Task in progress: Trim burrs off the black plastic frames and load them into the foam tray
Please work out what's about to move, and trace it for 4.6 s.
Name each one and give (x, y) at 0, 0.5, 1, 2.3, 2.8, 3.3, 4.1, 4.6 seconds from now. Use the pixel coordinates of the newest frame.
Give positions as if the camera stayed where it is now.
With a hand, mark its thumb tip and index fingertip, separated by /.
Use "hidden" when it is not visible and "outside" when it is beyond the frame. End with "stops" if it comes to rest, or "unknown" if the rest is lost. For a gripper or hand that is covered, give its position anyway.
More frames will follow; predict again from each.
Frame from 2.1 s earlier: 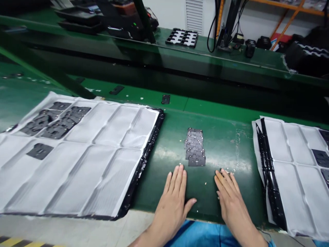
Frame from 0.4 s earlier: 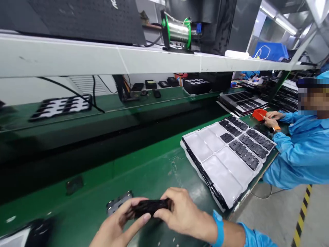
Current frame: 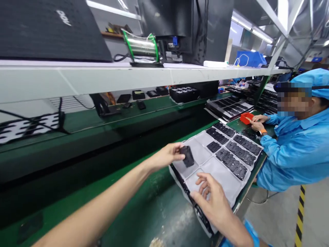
stack of black plastic frames: (187, 156) (207, 141) (212, 144) stops
left hand: (192, 157)/(188, 157) (213, 138)/(213, 137) (211, 141)/(210, 138) stops
right hand: (194, 193)/(196, 177) (222, 153)/(220, 150) (218, 141)/(215, 140) (213, 140)/(211, 138) (214, 142)/(208, 136) (213, 140)/(209, 136) (212, 145)/(210, 148) (214, 145)/(208, 148)

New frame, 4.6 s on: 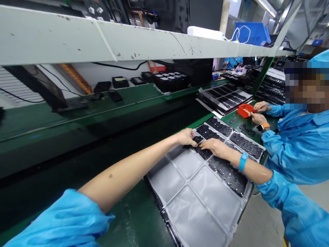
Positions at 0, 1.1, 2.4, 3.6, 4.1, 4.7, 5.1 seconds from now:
stack of black plastic frames: hidden hidden hidden outside outside (190, 139) (190, 132)
left hand: (197, 140)/(195, 138) (197, 138)/(195, 136) (198, 133)/(196, 129) outside outside (192, 136)/(191, 135) (194, 127)/(194, 125)
right hand: (207, 147)/(199, 152) (204, 141)/(201, 144) (205, 143)/(195, 145) outside outside (196, 146)/(198, 143) (193, 139)/(192, 135)

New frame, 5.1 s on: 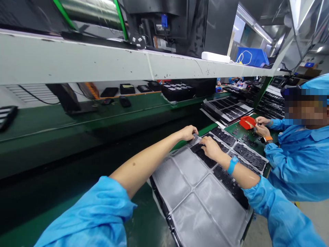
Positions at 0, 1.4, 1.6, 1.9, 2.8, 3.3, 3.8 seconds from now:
stack of black plastic frames: (195, 141) (176, 145) (179, 145) (191, 141) (197, 146) stops
left hand: (199, 136)/(199, 134) (181, 141)/(181, 140) (182, 139)/(183, 138) (195, 137)/(196, 134) (198, 145)/(198, 141) stops
right hand: (198, 148)/(197, 143) (196, 149)/(193, 145) (197, 148)/(194, 144) (196, 149)/(193, 145) (199, 150)/(198, 146) (199, 148)/(197, 144) (206, 145)/(205, 141)

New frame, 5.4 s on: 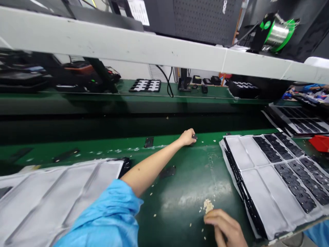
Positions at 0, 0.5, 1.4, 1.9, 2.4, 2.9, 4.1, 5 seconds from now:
black plastic frame: (194, 137) (125, 194) (204, 198) (213, 240) (235, 234) (215, 201) (203, 194) (206, 198)
left hand: (198, 140)/(197, 136) (132, 195)/(129, 198) (205, 201)/(202, 184) (211, 236)/(209, 215) (235, 235)/(239, 235) (218, 203)/(215, 211) (202, 197)/(201, 209) (200, 196)/(201, 212)

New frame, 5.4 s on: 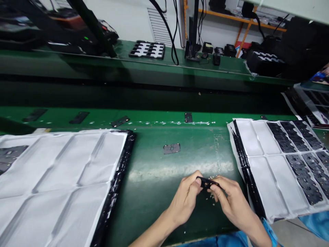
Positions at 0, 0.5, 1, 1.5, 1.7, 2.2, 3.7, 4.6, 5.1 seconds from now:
black plastic frame: (208, 183) (209, 183) (212, 177) (210, 175) (210, 177) (208, 180) (207, 186) (203, 189) (197, 192)
left hand: (200, 176)/(198, 192) (201, 179)/(201, 192) (203, 178)/(203, 190) (203, 172)/(204, 183) (203, 171)/(202, 185) (202, 175)/(204, 186) (203, 182)/(201, 199) (198, 185)/(196, 203) (193, 188)/(193, 203)
right hand: (213, 185)/(212, 198) (213, 184)/(212, 197) (216, 177)/(215, 186) (214, 180)/(211, 185) (213, 179)/(213, 190) (211, 181)/(214, 195) (216, 179)/(210, 182) (212, 180)/(206, 183) (206, 179)/(205, 186)

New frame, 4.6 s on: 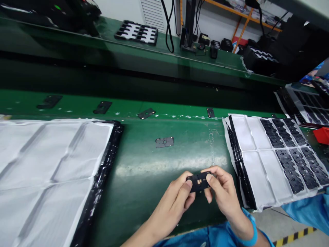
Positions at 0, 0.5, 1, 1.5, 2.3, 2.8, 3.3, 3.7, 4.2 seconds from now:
black plastic frame: (198, 182) (192, 185) (177, 179) (162, 143) (169, 143) stops
black plastic frame: (147, 113) (147, 113) (147, 113) (147, 113) (175, 110) (279, 149) (280, 190) (245, 183) (231, 177)
left hand: (193, 178)/(191, 196) (188, 182)/(187, 196) (169, 171)/(174, 175) (156, 142)/(159, 141) (170, 113)/(163, 109) (207, 139)/(197, 140) (208, 180)/(202, 194) (210, 182)/(208, 199) (207, 181)/(207, 194)
right hand: (207, 173)/(201, 177) (201, 172)/(200, 179) (191, 178)/(188, 174) (194, 178)/(191, 176) (195, 180)/(189, 175) (206, 170)/(209, 157) (220, 175)/(207, 175) (221, 173)/(212, 177) (215, 173)/(209, 177)

